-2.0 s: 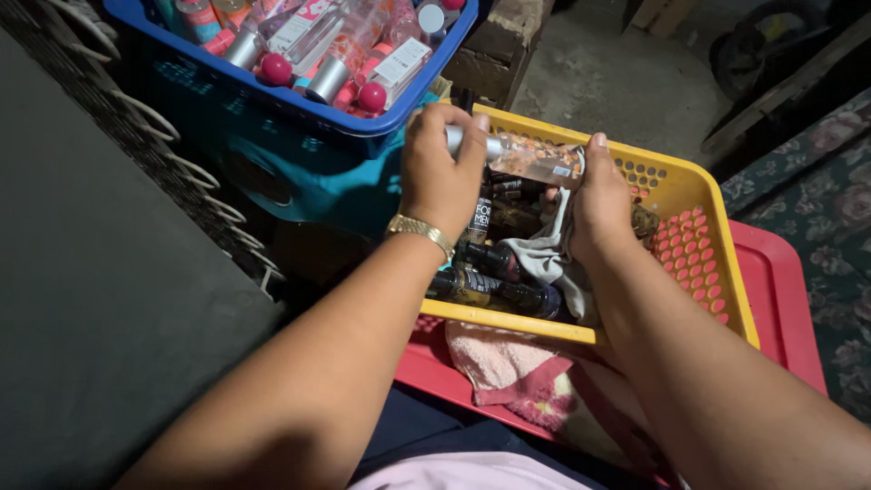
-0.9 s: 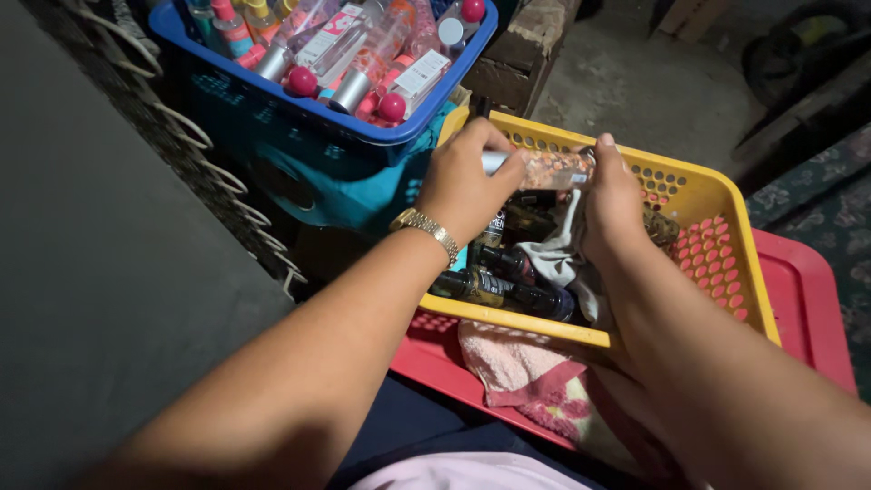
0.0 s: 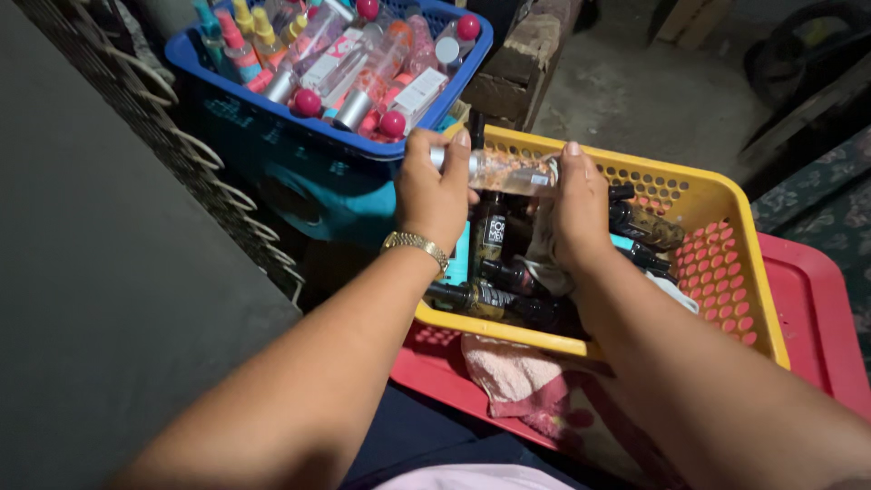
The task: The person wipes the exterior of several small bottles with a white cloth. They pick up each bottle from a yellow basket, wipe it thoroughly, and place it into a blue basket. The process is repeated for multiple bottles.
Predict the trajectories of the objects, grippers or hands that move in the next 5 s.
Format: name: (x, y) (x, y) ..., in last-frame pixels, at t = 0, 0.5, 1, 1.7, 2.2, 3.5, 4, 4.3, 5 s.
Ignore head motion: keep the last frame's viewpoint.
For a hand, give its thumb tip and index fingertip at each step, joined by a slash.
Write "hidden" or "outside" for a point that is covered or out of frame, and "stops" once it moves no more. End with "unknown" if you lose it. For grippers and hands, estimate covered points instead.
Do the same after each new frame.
clear orange-patterned spray bottle with silver cap: (495, 170) (504, 171) (497, 162) (498, 166) (518, 177) (500, 198) (482, 175) (500, 182) (492, 174)
white cloth: (547, 245) (549, 244) (550, 246) (544, 248) (562, 243) (558, 221) (596, 239) (603, 255) (585, 245)
left hand: (469, 136)/(453, 148) (491, 146)/(470, 146) (477, 155)/(445, 117) (472, 150)/(454, 144) (480, 166)/(472, 144) (495, 154)/(458, 160) (466, 149)/(448, 143) (472, 175)/(463, 147) (482, 151)/(467, 130)
right hand: (573, 148)/(548, 162) (571, 142)/(544, 163) (568, 148)/(549, 164) (571, 163)/(552, 157) (602, 154)/(579, 172) (588, 157)/(594, 144) (513, 184)/(503, 157) (533, 193)/(523, 169) (517, 186)/(513, 163)

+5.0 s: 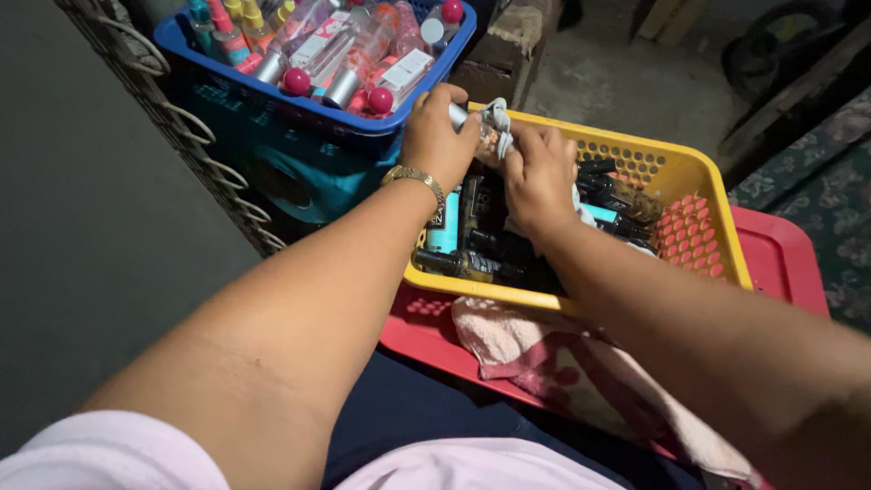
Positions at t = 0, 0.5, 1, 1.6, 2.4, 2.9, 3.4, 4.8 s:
white cloth: (577, 207) (495, 129) (500, 128) (499, 135) (499, 146) (495, 149) (501, 148) (592, 201)
left hand: (475, 117)/(460, 96) (466, 120)/(456, 93) (472, 121)/(459, 90) (463, 92)/(439, 87) (471, 93)/(452, 101) (459, 95)/(436, 93) (486, 97)/(464, 91) (486, 130)/(480, 88)
right hand: (510, 150)/(506, 127) (509, 140)/(511, 132) (515, 147)/(515, 135) (508, 147)/(513, 141) (491, 177)/(506, 135) (481, 181)/(507, 146) (485, 178)/(503, 135) (513, 142)/(512, 118)

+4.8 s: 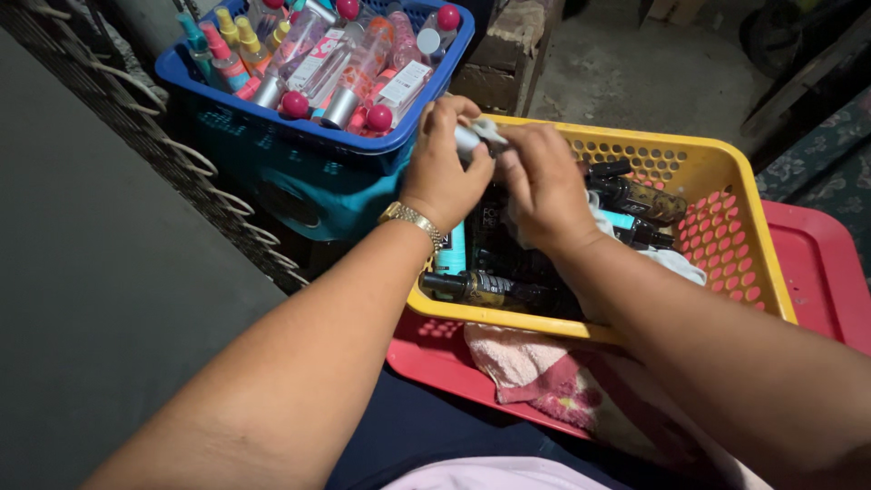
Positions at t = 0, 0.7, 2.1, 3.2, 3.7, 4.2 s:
clear orange-patterned spray bottle with silver cap: (490, 154) (503, 166) (486, 161) (500, 167) (471, 152) (493, 150)
white cloth: (593, 215) (517, 190) (503, 168) (587, 205) (517, 176) (534, 209)
left hand: (480, 148)/(470, 106) (494, 175)/(493, 131) (459, 122)/(452, 118) (493, 150)/(485, 103) (433, 126)/(416, 90) (450, 122)/(447, 113)
right hand: (508, 159)/(505, 135) (521, 148)/(522, 154) (493, 195)/(504, 148) (489, 193)/(491, 148) (478, 193)/(508, 155) (558, 128)/(550, 154)

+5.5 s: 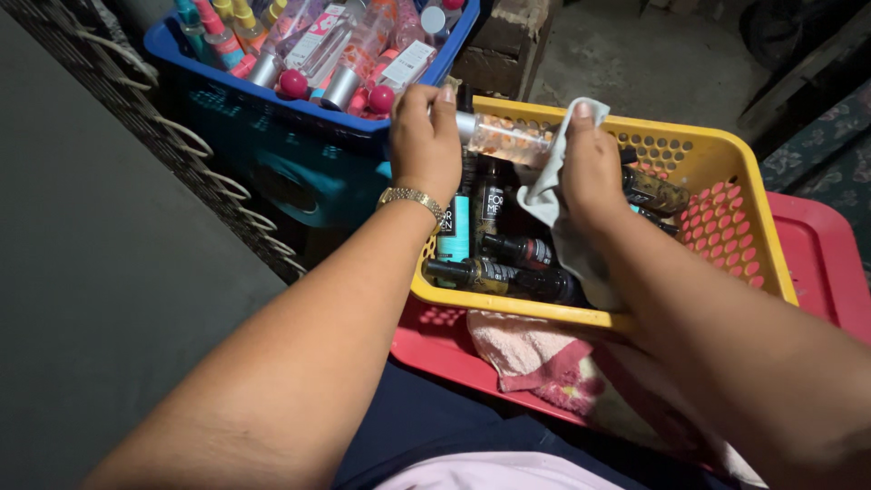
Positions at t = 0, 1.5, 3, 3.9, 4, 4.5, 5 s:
white cloth: (550, 197) (544, 210) (575, 250) (538, 178) (534, 171) (530, 207) (546, 179)
left hand: (448, 89)/(442, 99) (466, 101)/(448, 78) (464, 95)/(438, 87) (486, 122)/(467, 93) (494, 127)/(475, 100) (460, 111)/(454, 109) (443, 107)/(445, 108)
right hand: (582, 106)/(559, 154) (552, 123)/(545, 144) (514, 152)/(521, 153) (546, 129)/(549, 100) (527, 137)/(533, 122) (532, 160)/(520, 119) (556, 120)/(546, 110)

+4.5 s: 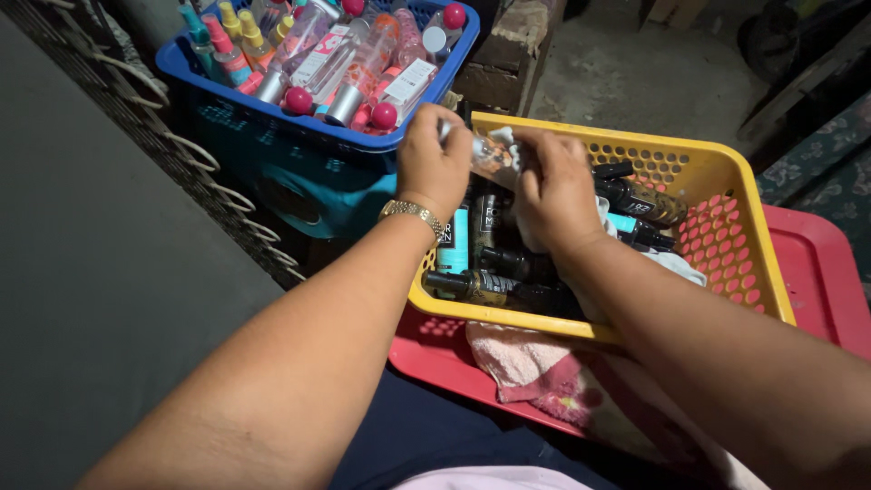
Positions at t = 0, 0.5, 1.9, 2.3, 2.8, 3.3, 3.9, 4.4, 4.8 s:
white cloth: (531, 218) (547, 190) (561, 219) (601, 218) (526, 203) (591, 212) (520, 199) (505, 179) (512, 194)
left hand: (461, 124)/(456, 122) (445, 120)/(447, 122) (475, 122)/(458, 125) (476, 130)/(461, 126) (451, 125)/(447, 106) (475, 117)/(460, 121) (478, 108)/(452, 129) (461, 116)/(453, 108) (467, 137)/(464, 100)
right hand: (532, 171)/(520, 132) (556, 132)/(546, 123) (575, 131)/(552, 135) (518, 176)/(505, 147) (533, 165)/(532, 148) (498, 180)/(475, 162) (526, 175)/(515, 138) (500, 191)/(510, 142) (519, 162)/(520, 143)

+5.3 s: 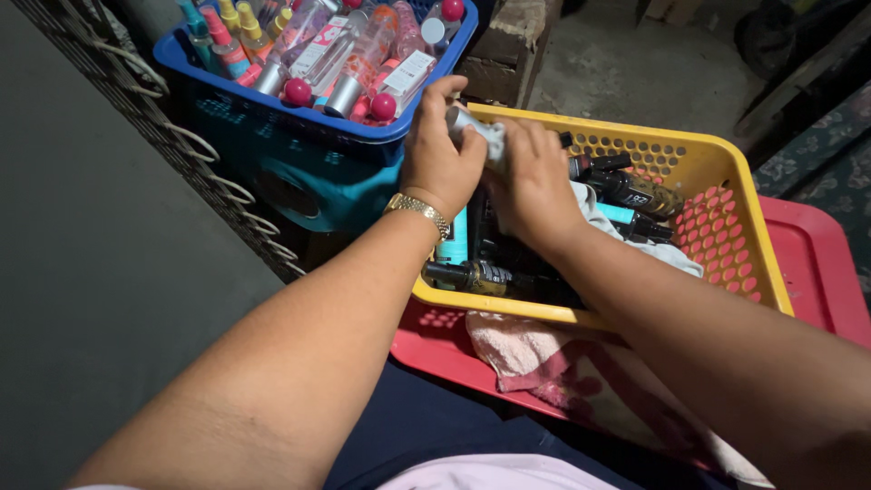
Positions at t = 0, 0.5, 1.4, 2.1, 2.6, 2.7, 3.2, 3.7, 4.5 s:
clear orange-patterned spray bottle with silver cap: (490, 144) (503, 143) (480, 139) (489, 142) (496, 119) (496, 118) (492, 129) (469, 117) (494, 135)
white cloth: (585, 207) (520, 192) (527, 215) (533, 216) (533, 221) (528, 220) (527, 219) (531, 207) (602, 229)
left hand: (471, 129)/(458, 79) (491, 118)/(461, 126) (434, 106)/(431, 88) (446, 90)/(430, 116) (501, 115)/(445, 79) (517, 121)/(491, 112) (522, 149)/(510, 135) (496, 135)/(485, 141) (498, 136)/(460, 86)
right hand: (486, 178)/(502, 120) (508, 181)/(527, 131) (507, 179)/(523, 138) (522, 179)/(543, 148) (513, 174)/(541, 149) (507, 173)/(537, 149) (517, 181)/(531, 133) (541, 151)/(559, 109) (533, 161)/(529, 138)

